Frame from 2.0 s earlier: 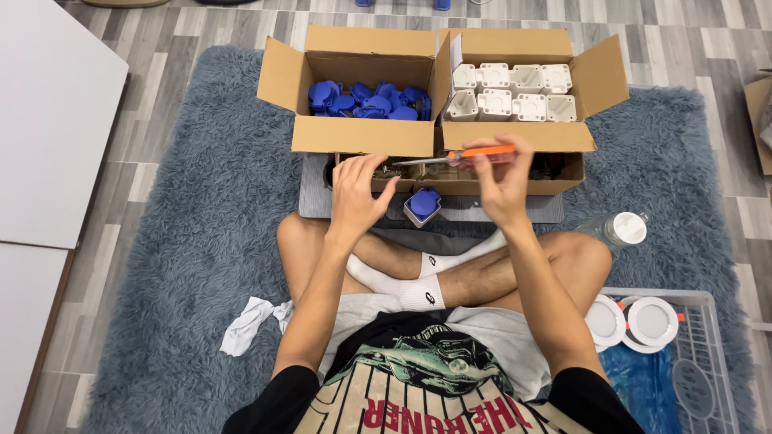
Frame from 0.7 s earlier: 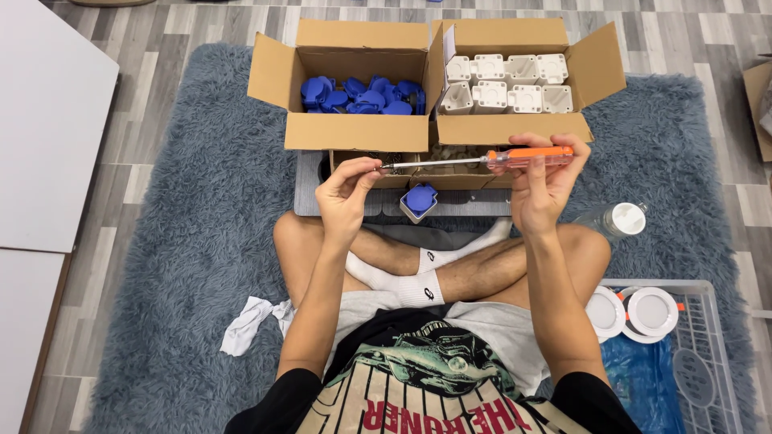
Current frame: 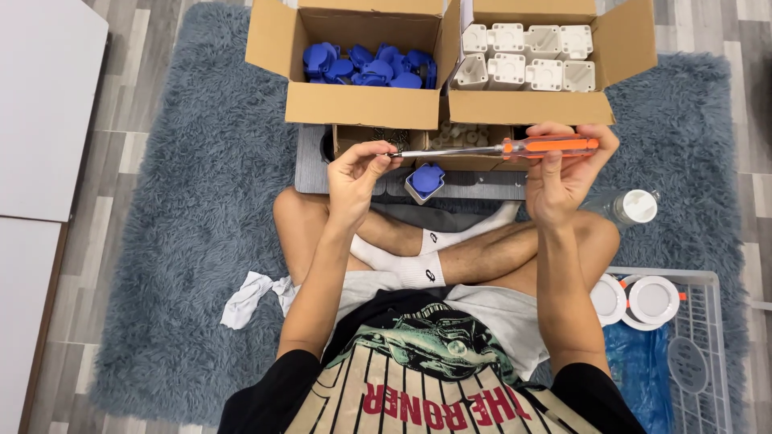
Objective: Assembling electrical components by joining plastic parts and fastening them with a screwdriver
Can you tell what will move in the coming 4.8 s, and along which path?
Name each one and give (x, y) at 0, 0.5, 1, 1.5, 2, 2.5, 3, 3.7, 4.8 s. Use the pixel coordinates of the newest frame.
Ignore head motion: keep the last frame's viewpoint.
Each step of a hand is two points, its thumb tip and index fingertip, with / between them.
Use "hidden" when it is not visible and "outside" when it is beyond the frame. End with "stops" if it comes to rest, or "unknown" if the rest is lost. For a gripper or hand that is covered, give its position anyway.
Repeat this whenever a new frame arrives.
orange-handled screwdriver: (501, 149) (503, 150) (512, 159) (488, 148) (470, 152) (468, 160) (460, 155) stops
white socket with blue cap: (425, 182) (425, 182) (421, 190) (427, 186) (424, 192) stops
small metal screw: (393, 154) (397, 161) (435, 189) hidden hidden hidden hidden hidden hidden
left hand: (385, 155)/(388, 149) (391, 169)/(392, 160) (419, 200)/(417, 173) (427, 208)/(429, 180) (428, 212)/(428, 185) (431, 217)/(429, 191) stops
right hand: (559, 146)/(588, 129) (538, 155)/(579, 131) (537, 146)/(587, 115) (495, 146)/(520, 104) (463, 156)/(478, 111) (482, 168)/(464, 114) (450, 155)/(452, 105) (437, 144)/(449, 100) (465, 163)/(445, 111)

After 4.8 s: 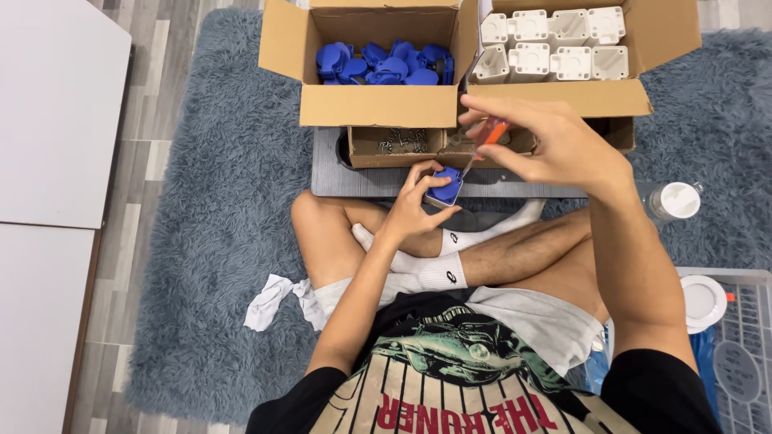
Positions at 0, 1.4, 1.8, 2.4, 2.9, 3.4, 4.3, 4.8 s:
orange-handled screwdriver: (481, 145) (477, 147) (479, 144) (479, 146) (480, 152) (484, 145) (452, 137) (456, 134)
left hand: (456, 209)/(449, 181) (456, 210)/(449, 182) (459, 208)/(450, 180) (459, 208)/(451, 181) (459, 208)/(450, 180) (457, 207)/(449, 180) (448, 202)/(436, 178) (449, 197)/(433, 172)
right hand: (487, 153)/(465, 98) (501, 156)/(471, 80) (464, 145)/(463, 100) (478, 149)/(467, 101) (496, 151)/(466, 98) (472, 142)/(492, 94) (463, 142)/(473, 125) (459, 142)/(470, 127)

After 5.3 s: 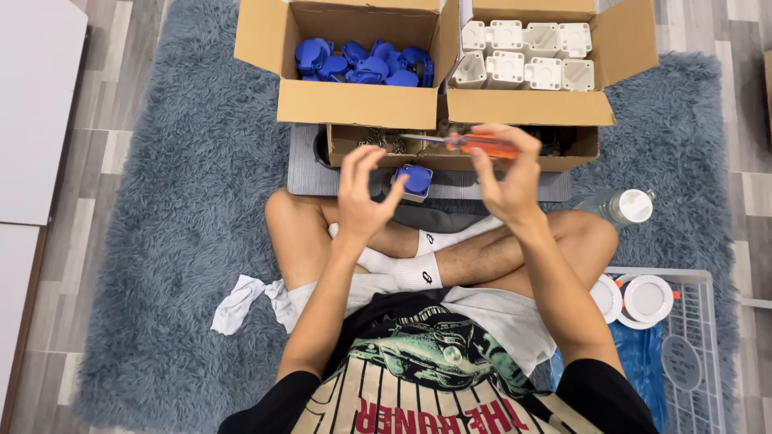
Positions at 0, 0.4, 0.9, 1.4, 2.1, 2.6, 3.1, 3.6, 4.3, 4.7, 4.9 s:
orange-handled screwdriver: (458, 142) (483, 145) (491, 151) (500, 151) (506, 158) (516, 151) (481, 140) (456, 139) stops
small metal screw: hidden (388, 141) (389, 151) (391, 156) (403, 177) (443, 185) hidden hidden hidden hidden hidden
left hand: (405, 176)/(387, 150) (393, 161)/(385, 134) (388, 159)/(390, 144) (386, 162)/(391, 149) (404, 180)/(404, 172) (425, 212)/(418, 171) (429, 205)/(418, 172) stops
right hand: (473, 148)/(495, 132) (519, 149)/(548, 136) (530, 151)/(561, 137) (544, 150)/(576, 136) (544, 158)/(580, 127) (540, 139)/(591, 99) (493, 133)/(523, 95) (455, 143)/(466, 94) (465, 153)/(449, 92) (433, 132)/(448, 88) (451, 143)/(442, 89)

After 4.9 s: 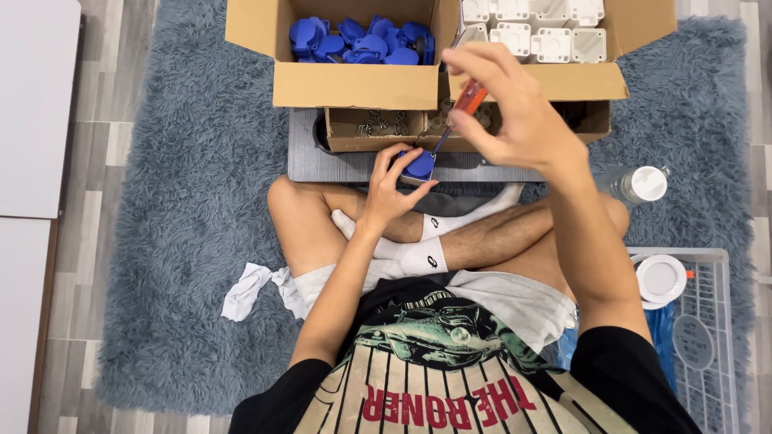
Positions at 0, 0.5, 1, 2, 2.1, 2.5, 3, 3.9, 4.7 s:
right hand: (457, 114)/(448, 56) (444, 114)/(452, 58) (477, 125)/(448, 77) (458, 133)/(441, 75) (448, 125)/(441, 75) (457, 126)/(440, 59) (440, 118)/(443, 76) (433, 116)/(447, 71) (434, 115)/(446, 64)

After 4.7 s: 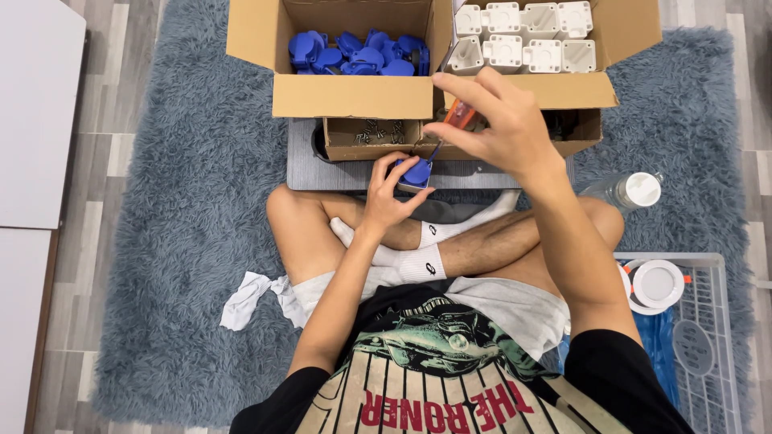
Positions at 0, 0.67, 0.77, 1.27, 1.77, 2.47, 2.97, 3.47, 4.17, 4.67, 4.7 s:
orange-handled screwdriver: (451, 123) (446, 124) (448, 123) (451, 134) (455, 126) (450, 130) (479, 130) (443, 128) (453, 127) (476, 126) (477, 127)
left hand: (430, 188)/(416, 158) (430, 188)/(416, 158) (430, 188)/(416, 158) (430, 188)/(416, 158) (430, 188)/(416, 159) (429, 190)/(416, 160) (426, 191)/(418, 164) (435, 185)/(415, 159) (427, 178)/(403, 153) (402, 140)/(389, 118) (401, 142)/(393, 121)
right hand: (429, 126)/(438, 76) (442, 137)/(437, 90) (438, 131)/(439, 87) (470, 144)/(438, 86) (431, 121)/(446, 78) (437, 125)/(452, 79) (507, 128)/(540, 87) (454, 134)/(470, 117) (473, 126)/(490, 108) (514, 121)/(535, 100) (516, 122)/(536, 102)

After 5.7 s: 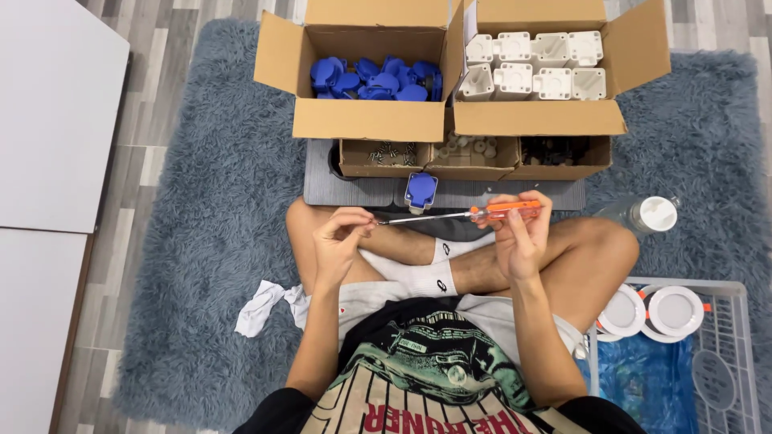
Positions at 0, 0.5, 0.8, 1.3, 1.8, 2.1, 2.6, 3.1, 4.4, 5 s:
orange-handled screwdriver: (472, 213) (470, 215) (475, 216) (497, 170) (465, 154) (446, 150) (445, 155) (442, 155) (436, 163) (433, 160)
small metal screw: (381, 223) (382, 219) (386, 224) (430, 198) hidden hidden hidden hidden hidden hidden
left hand: (373, 224)/(371, 222) (376, 221)/(371, 216) (385, 225)/(378, 221) (416, 226)/(400, 195) (431, 212)/(413, 186) stops
right hand: (517, 209)/(528, 195) (515, 215)/(530, 201) (515, 214)/(535, 198) (533, 160)/(567, 129) (483, 149)/(501, 108) (454, 153)/(457, 108) (443, 153)/(443, 108) (427, 151)/(434, 108) (445, 165)/(421, 124) (433, 164)/(415, 118)

